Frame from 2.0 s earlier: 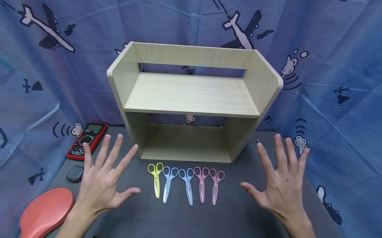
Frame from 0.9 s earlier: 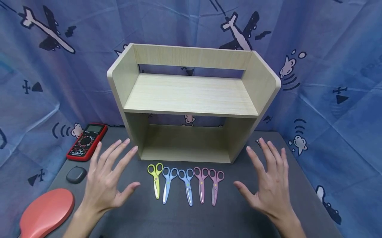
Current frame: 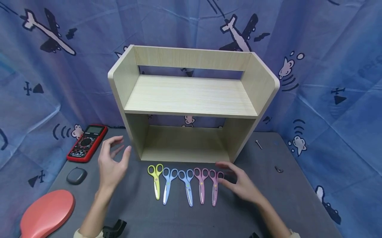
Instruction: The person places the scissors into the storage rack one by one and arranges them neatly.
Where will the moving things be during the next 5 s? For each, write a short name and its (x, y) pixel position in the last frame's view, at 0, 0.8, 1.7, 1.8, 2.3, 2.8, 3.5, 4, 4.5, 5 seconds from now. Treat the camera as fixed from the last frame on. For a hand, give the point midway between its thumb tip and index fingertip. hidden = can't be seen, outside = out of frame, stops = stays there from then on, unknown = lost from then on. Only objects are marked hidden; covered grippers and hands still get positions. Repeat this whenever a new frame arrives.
pink scissors: (215, 185) (216, 185) (223, 189) (224, 191) (226, 200) (224, 201) (215, 162) (202, 125) (180, 97) (161, 92)
right hand: (223, 171) (223, 175) (231, 183) (232, 185) (238, 197) (238, 200) (231, 168) (218, 134) (193, 106) (168, 101)

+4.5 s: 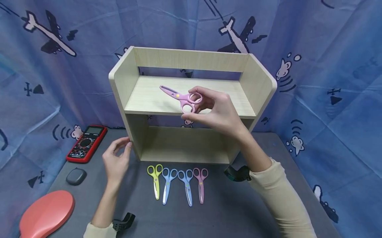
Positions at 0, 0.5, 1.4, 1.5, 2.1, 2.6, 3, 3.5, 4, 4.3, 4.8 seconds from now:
pink scissors: (180, 97) (161, 93) (154, 93) (153, 93) (150, 95) (143, 95) stops
right hand: (193, 107) (168, 101) (163, 100) (162, 101) (157, 102) (151, 102) (149, 103) (158, 106) (189, 144) (199, 160) (206, 171)

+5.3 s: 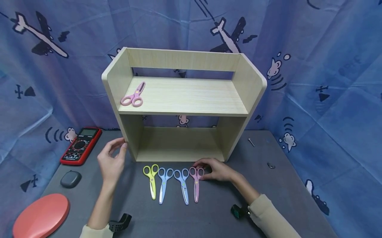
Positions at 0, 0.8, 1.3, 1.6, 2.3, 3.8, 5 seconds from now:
pink scissors: (196, 182) (201, 185) (204, 190) (207, 193) (205, 181) (172, 95) (159, 94)
right hand: (202, 172) (207, 177) (214, 188) (220, 193) (220, 184) (179, 103) (163, 104)

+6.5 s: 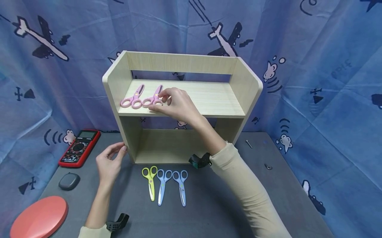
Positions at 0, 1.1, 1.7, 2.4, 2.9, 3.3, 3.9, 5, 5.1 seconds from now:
blue scissors: (181, 186) (181, 186) (182, 186) (182, 188) (186, 190) (189, 192) (193, 197) (188, 166) (189, 157)
right hand: (161, 103) (185, 164) (187, 177) (189, 178) (193, 182) (198, 188) (208, 193) (206, 168) (206, 159)

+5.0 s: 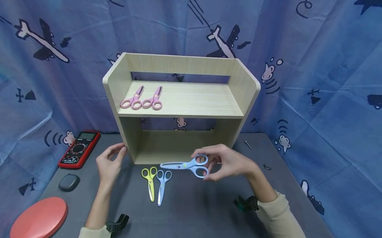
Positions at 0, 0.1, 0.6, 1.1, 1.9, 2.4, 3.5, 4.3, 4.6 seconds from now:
blue scissors: (187, 166) (188, 156) (187, 119) (183, 93) (178, 95) (178, 97) (172, 99) stops
right hand: (205, 168) (205, 159) (203, 126) (194, 102) (185, 101) (185, 104) (181, 108) (181, 128) (179, 154)

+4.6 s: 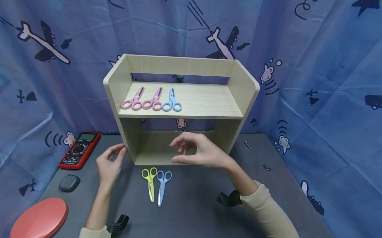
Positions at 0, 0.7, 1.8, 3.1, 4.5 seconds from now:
blue scissors: (162, 186) (162, 186) (168, 189) (179, 202) (185, 136)
right hand: (179, 154) (172, 175) (178, 182) (194, 201) (200, 146)

